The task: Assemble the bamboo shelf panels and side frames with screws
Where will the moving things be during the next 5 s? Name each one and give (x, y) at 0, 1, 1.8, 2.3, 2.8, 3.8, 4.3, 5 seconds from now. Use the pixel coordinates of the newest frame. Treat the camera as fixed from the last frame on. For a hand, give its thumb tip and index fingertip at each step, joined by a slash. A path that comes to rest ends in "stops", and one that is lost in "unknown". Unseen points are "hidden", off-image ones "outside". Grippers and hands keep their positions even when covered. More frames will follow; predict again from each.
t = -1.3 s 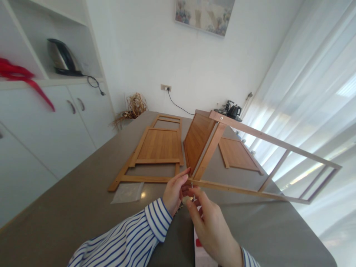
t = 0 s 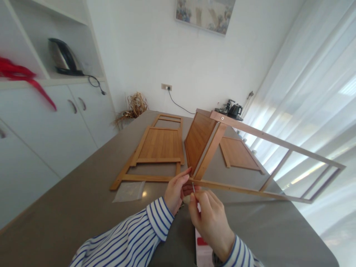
bamboo side frame with attached shelf panel: (242, 126) (241, 127) (242, 128) (241, 128) (241, 128) (235, 132) (231, 140) (227, 143)
silver hex key: (194, 189) (194, 188) (194, 189) (193, 188) (193, 188) (238, 209) (236, 215) (236, 216)
right hand: (195, 199)/(193, 205) (196, 196)/(195, 206) (196, 195)/(195, 203) (197, 194)/(195, 198) (196, 194)/(195, 200) (241, 219)/(242, 225) (238, 225)/(243, 231) (257, 177)/(255, 181)

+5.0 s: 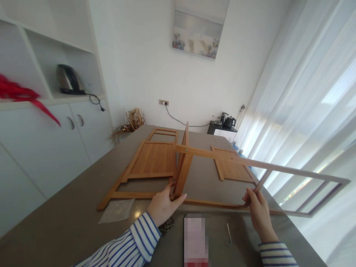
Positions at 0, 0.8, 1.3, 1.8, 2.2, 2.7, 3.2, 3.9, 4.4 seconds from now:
bamboo side frame with attached shelf panel: (217, 156) (173, 139) (150, 140) (147, 149) (146, 151) (150, 152) (158, 146) (175, 141) (180, 149)
bamboo shelf panel: (154, 160) (154, 160) (154, 160) (154, 160) (154, 160) (149, 163) (163, 159) (195, 157) (207, 161)
left hand: (183, 195)/(176, 185) (132, 180)/(123, 182) (104, 181)/(98, 184) (106, 182)/(101, 185) (108, 183)/(104, 183) (111, 184)/(109, 183) (113, 180)/(109, 182) (135, 174)/(129, 174) (146, 177)/(139, 178)
right hand: (248, 190)/(248, 194) (210, 172)/(210, 177) (185, 173)/(185, 178) (179, 178)/(180, 184) (184, 180)/(182, 179) (171, 173)/(172, 174) (188, 161)/(187, 163) (218, 163)/(221, 167) (228, 161)/(228, 165)

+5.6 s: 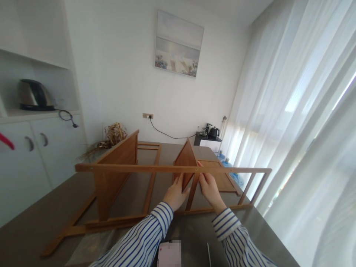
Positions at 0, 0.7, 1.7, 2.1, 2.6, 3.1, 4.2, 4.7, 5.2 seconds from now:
small metal screw: hidden hidden hidden hidden hidden hidden (166, 235) (206, 184) (200, 173)
left hand: (186, 189)/(183, 173) (188, 186)/(187, 174) (193, 190)/(193, 175) (191, 187)/(191, 182) (192, 187)/(190, 186) (190, 188)/(187, 188) (190, 188)/(189, 188) (192, 187)/(190, 186) (192, 187)/(191, 185)
right hand: (200, 173)/(196, 166) (196, 183)/(193, 179) (193, 162)/(190, 158) (194, 162)/(190, 158) (206, 164)/(203, 159) (161, 251)/(162, 253) (172, 237)/(168, 236) (209, 189)/(206, 188) (204, 178)/(199, 173)

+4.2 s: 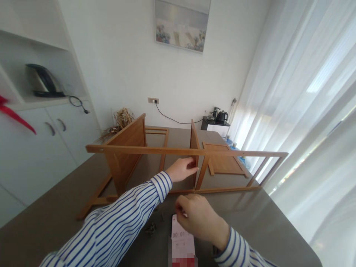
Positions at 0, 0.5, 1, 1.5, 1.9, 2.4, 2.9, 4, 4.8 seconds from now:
small metal screw: (177, 208) (216, 165) (210, 155) (207, 154) stops
right hand: (183, 210)/(180, 209) (219, 170)/(216, 169) (214, 160)/(209, 155) (211, 160)/(207, 156) (212, 160)/(207, 157) (210, 158)/(206, 155) (210, 157)/(206, 154) (211, 157)/(207, 156) (211, 157)/(208, 157)

